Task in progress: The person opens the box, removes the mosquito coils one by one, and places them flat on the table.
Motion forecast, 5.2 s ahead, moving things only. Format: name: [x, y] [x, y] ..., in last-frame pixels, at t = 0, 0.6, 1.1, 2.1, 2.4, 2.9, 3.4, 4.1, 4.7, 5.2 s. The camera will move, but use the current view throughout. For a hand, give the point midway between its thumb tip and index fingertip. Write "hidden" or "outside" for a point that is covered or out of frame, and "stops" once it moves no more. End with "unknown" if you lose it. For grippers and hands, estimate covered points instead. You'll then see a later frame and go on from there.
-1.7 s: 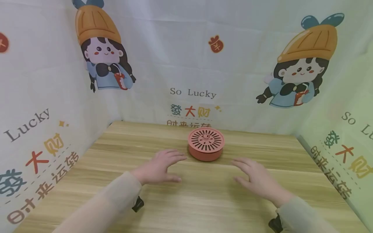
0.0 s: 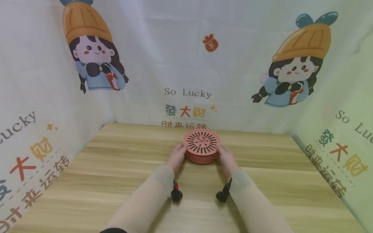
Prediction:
round pink box: [202, 153] [199, 159] [199, 165] [195, 174] stops
pink slotted lid: [202, 142] [199, 147] [198, 153] [195, 162] [194, 163] [195, 164] [196, 163] [195, 163] [196, 164] [188, 159]
left hand: [182, 140] [180, 146] [179, 152] [174, 162] unknown
right hand: [211, 142] [208, 148] [208, 153] [207, 161] [207, 162] [208, 161] [206, 164] [206, 164] stops

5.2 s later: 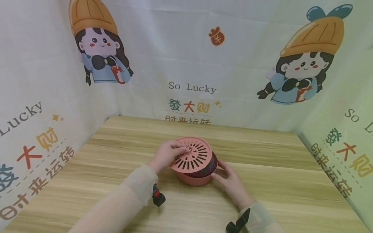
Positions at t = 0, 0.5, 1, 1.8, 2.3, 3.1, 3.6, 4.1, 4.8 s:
pink slotted lid: [191, 155] [163, 149] [145, 150] [142, 156] stops
left hand: [183, 146] [159, 142] [143, 143] [140, 148] [140, 149] [168, 146] [177, 153] [178, 156] [177, 158]

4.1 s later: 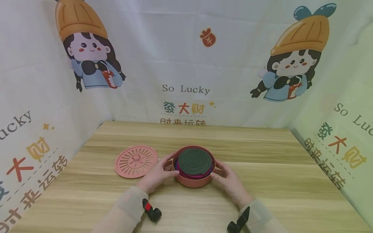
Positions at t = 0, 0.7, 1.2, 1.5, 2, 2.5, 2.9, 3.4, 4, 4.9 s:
right hand: [205, 163] [206, 162] [202, 150] [195, 149] [193, 150] [193, 151] [192, 150] [193, 148] [195, 148] [199, 149]

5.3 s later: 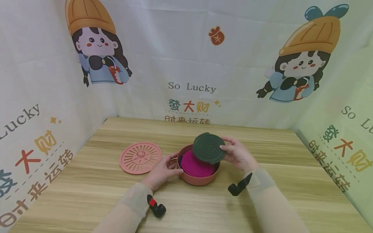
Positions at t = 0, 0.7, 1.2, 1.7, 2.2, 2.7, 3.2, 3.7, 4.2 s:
dark green mosquito coil: [210, 148] [227, 143] [228, 150] stops
right hand: [213, 140] [229, 140] [230, 147] [231, 147] [229, 149] [230, 149] [229, 148] [209, 144] [200, 149]

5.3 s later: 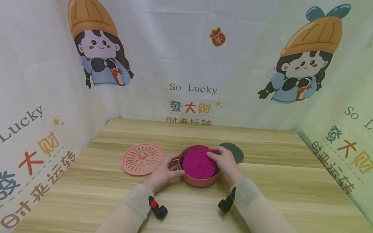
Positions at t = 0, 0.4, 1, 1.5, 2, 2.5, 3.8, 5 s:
magenta mosquito coil: [199, 162] [199, 163] [199, 163] [199, 162] [201, 161] [209, 155] [249, 152] [259, 156]
right hand: [202, 149] [202, 148] [202, 148] [202, 150] [204, 149] [213, 146] [249, 147] [260, 155]

